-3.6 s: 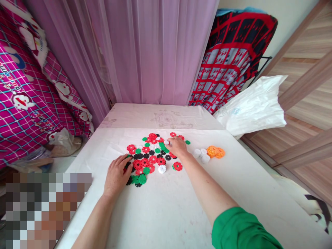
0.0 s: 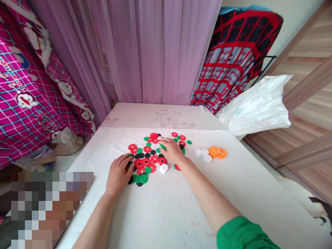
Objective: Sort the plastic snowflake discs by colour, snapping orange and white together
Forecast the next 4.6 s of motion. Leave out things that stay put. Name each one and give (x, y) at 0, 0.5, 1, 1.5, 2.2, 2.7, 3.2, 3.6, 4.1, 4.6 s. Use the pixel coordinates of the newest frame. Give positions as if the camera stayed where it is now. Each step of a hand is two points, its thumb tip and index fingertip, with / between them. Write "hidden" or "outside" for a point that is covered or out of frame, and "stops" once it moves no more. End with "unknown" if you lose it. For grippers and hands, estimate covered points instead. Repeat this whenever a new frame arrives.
white snowflake disc: hidden hidden (141, 146) (152, 143) (164, 166) (165, 167) (165, 167) hidden hidden hidden
right hand: (161, 148)/(156, 144) (161, 150)/(156, 150) (142, 149)/(139, 146) (155, 142)/(153, 142) (167, 164)/(167, 165) (170, 165)/(168, 167) (169, 164)/(168, 166) (167, 150)/(164, 150) (161, 147)/(164, 146) (162, 149)/(163, 145)

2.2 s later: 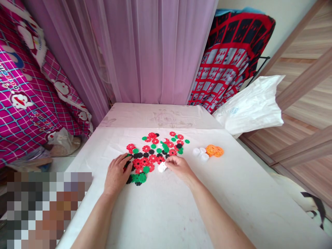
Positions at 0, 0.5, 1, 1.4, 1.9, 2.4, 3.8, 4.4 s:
white snowflake disc: hidden hidden hidden (160, 146) (160, 146) (160, 145) (168, 158) (163, 165)
right hand: (165, 163)/(165, 164) (168, 164)/(166, 166) (167, 164)/(166, 166) (165, 149)/(162, 149) (160, 146)/(162, 146) (160, 148)/(162, 145) (169, 159)/(169, 161) (163, 171)/(161, 166)

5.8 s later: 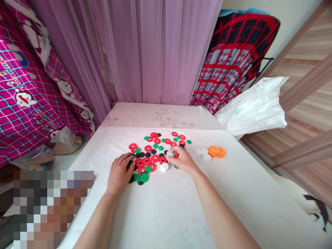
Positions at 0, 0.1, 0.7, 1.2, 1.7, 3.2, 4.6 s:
white snowflake disc: (170, 153) (169, 160) (165, 165) hidden hidden hidden hidden
left hand: (134, 162)/(134, 157) (134, 161)/(134, 156) (134, 161)/(134, 157) (134, 162)/(134, 157) (134, 162)/(134, 157) (143, 166)/(146, 161) (136, 164)/(138, 159)
right hand: (168, 157)/(170, 152) (168, 165)/(170, 159) (166, 170)/(167, 163) (158, 147)/(152, 144) (160, 147)/(157, 145) (174, 173)/(171, 171) (167, 169)/(170, 167)

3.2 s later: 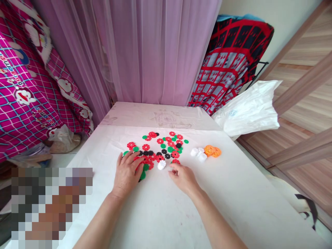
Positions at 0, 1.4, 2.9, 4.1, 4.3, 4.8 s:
stack of white snowflake discs: (161, 165) (165, 164) (194, 160) (195, 158) stops
left hand: (141, 164)/(144, 160) (134, 163)/(136, 157) stops
right hand: (170, 172)/(168, 169) (164, 167)/(167, 165) (193, 162)/(196, 163) (196, 165)/(191, 162) stops

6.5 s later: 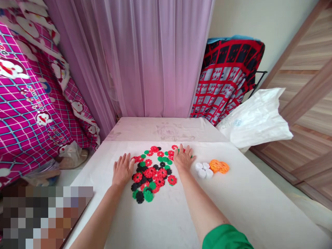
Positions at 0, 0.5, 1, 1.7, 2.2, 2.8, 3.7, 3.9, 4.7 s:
red snowflake disc: hidden hidden hidden (175, 184) (175, 184) (176, 189) (177, 189) (177, 190) (179, 179)
left hand: (133, 160)/(130, 154) (160, 154)/(161, 149) (150, 189)/(145, 170) (139, 181)/(142, 173) (123, 168)/(123, 164) (128, 168)/(131, 164) (132, 177)/(136, 173) stops
right hand: (177, 149)/(181, 145) (164, 154)/(163, 149) (170, 172)/(165, 166) (177, 185)/(176, 179) (175, 188)/(176, 181) (179, 183)/(179, 175) (179, 193)/(178, 186) (178, 194)/(178, 185) (178, 180)/(179, 176)

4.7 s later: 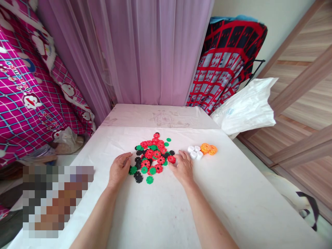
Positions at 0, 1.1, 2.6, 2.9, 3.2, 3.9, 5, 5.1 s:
red snowflake disc: (161, 160) (161, 160) (161, 160) (161, 161) (161, 161) (163, 161) (173, 158) (173, 158)
right hand: (171, 161)/(172, 158) (171, 158)/(173, 155) (162, 165)/(161, 156) (162, 164)/(161, 158) (162, 165)/(162, 158) (161, 163)/(162, 158) (172, 158)/(174, 157) (172, 158)/(174, 157)

